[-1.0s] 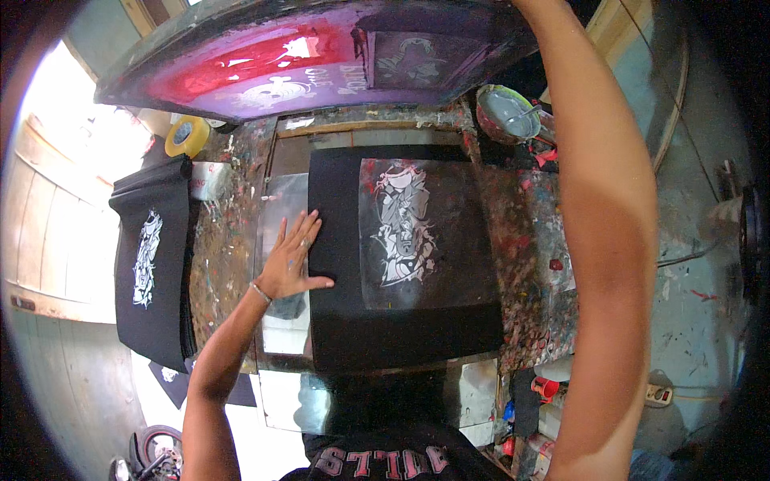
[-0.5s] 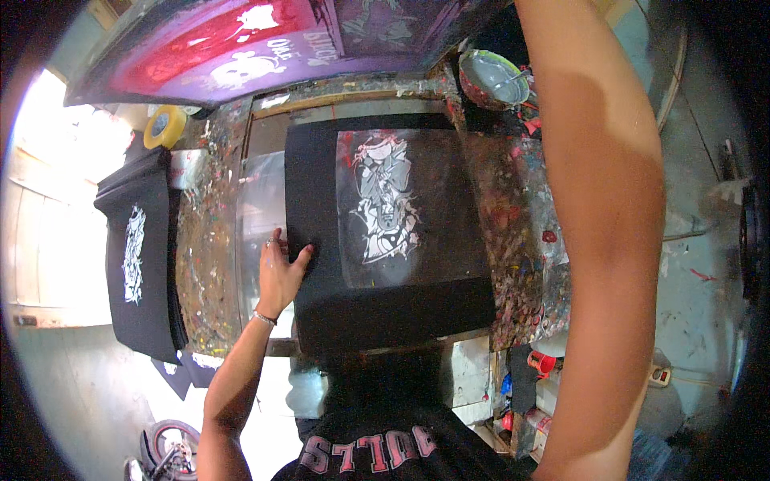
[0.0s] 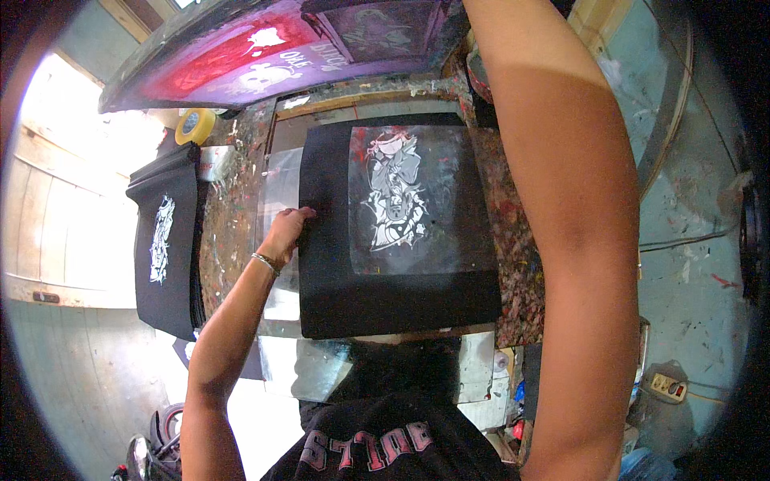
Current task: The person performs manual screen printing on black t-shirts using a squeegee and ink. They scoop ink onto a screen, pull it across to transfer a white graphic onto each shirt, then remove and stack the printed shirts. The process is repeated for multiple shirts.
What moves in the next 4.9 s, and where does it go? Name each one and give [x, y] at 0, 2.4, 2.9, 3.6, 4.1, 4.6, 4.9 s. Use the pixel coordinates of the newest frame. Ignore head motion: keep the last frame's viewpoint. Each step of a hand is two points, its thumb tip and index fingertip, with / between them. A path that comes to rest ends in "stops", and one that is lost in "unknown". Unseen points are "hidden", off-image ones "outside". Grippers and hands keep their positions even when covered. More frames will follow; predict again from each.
left hand: [312, 210]/[315, 217] [330, 294]/[321, 227] unknown

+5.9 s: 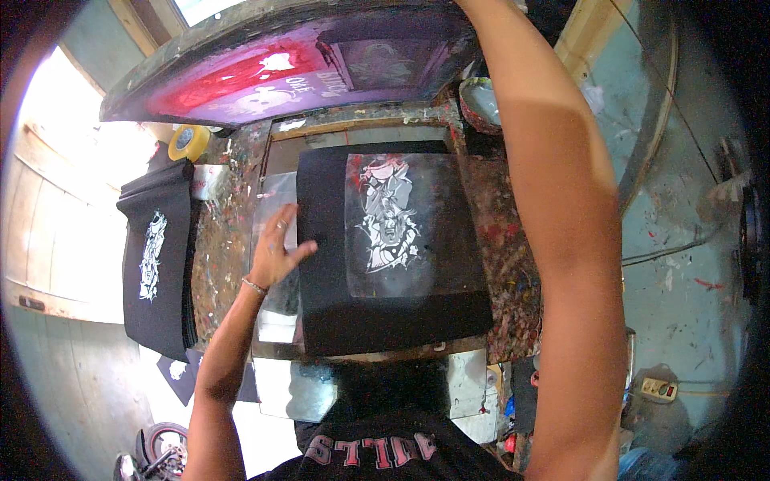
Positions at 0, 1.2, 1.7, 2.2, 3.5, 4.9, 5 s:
purple and red printing screen frame: [301, 65] hidden hidden [304, 71] [295, 70] [321, 202] [319, 202]
black fabric with white graphic: [391, 245] [389, 245] [390, 244] [386, 245] [375, 320] stops
transparent alignment film: [411, 224] [411, 224] [411, 224] [411, 224] [413, 221] [481, 211] [481, 211]
left hand: [315, 246]/[294, 210] [324, 229]/[298, 185] [325, 229]/[300, 183] [316, 281]/[304, 218] [386, 267]/[376, 227] [341, 304]/[313, 285] [342, 304]/[313, 286]

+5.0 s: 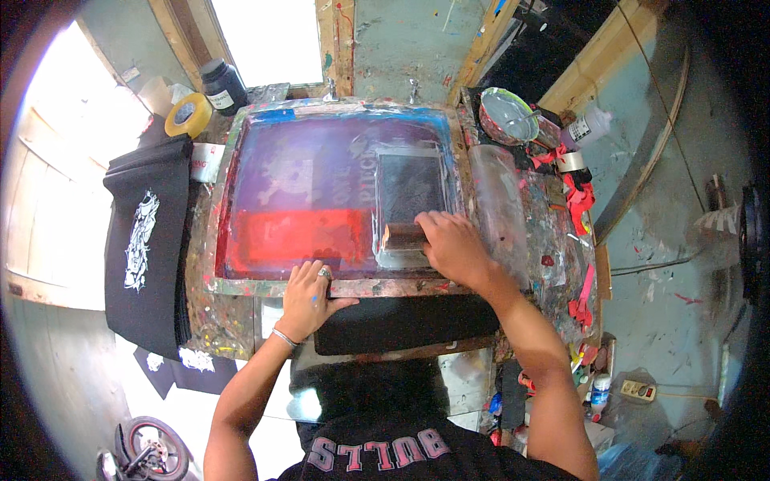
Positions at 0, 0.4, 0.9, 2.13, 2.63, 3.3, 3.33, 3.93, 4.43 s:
purple and red printing screen frame: [337, 196] [339, 200] [341, 200] [314, 91] [321, 86] [327, 66] [334, 62] [360, 65] [353, 68]
black fabric with white graphic: [404, 317] [404, 317] [404, 317] [404, 317] [404, 317] [397, 246] stops
wooden squeegee: [415, 236] [415, 278] [415, 278] hidden hidden hidden hidden hidden hidden
left hand: [354, 302]/[325, 283] [353, 301]/[327, 275] [353, 300]/[324, 282] [356, 418]/[367, 413] [363, 408]/[371, 405] [328, 312]/[299, 302] [330, 309]/[301, 300] [318, 308]/[313, 307] [321, 320]/[305, 321]
right hand: [427, 242]/[422, 228] [425, 296]/[417, 272] [422, 293]/[418, 273] outside/[470, 13] [430, 7]/[472, 25] outside/[460, 13] outside/[458, 10] outside [410, 2]/[445, 1]

